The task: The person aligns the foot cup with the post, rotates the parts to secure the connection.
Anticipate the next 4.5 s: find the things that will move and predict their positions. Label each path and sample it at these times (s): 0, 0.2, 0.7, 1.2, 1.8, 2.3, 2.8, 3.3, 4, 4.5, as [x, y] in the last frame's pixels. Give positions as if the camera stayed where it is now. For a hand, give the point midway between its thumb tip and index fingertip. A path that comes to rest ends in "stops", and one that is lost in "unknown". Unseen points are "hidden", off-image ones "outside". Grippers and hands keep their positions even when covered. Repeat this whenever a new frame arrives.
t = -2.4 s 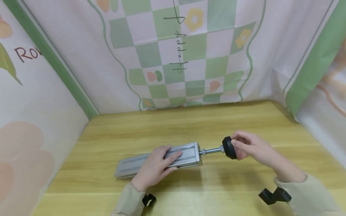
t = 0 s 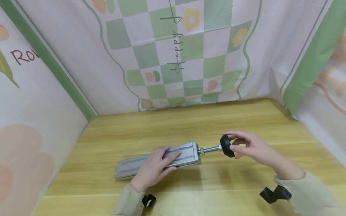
right hand: [232, 140] [233, 140] [233, 137] [236, 147] [233, 142] [233, 141] [235, 147] [234, 144] [234, 138] [234, 146]

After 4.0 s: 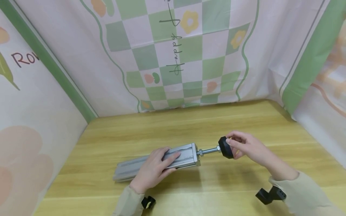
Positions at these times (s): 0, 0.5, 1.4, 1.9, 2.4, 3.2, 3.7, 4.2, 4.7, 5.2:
black foot cup with threaded bolt: [222, 148] [221, 148] [218, 145] stops
right hand: [233, 139] [233, 147] [229, 137] [228, 142] [229, 144] [228, 135] [230, 145] [229, 141] [227, 137] [227, 143]

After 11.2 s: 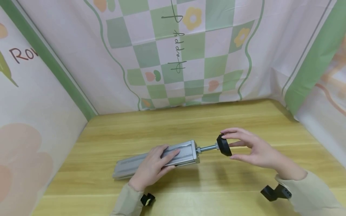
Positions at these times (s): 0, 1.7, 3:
right hand: [233, 148] [232, 147] [230, 138]

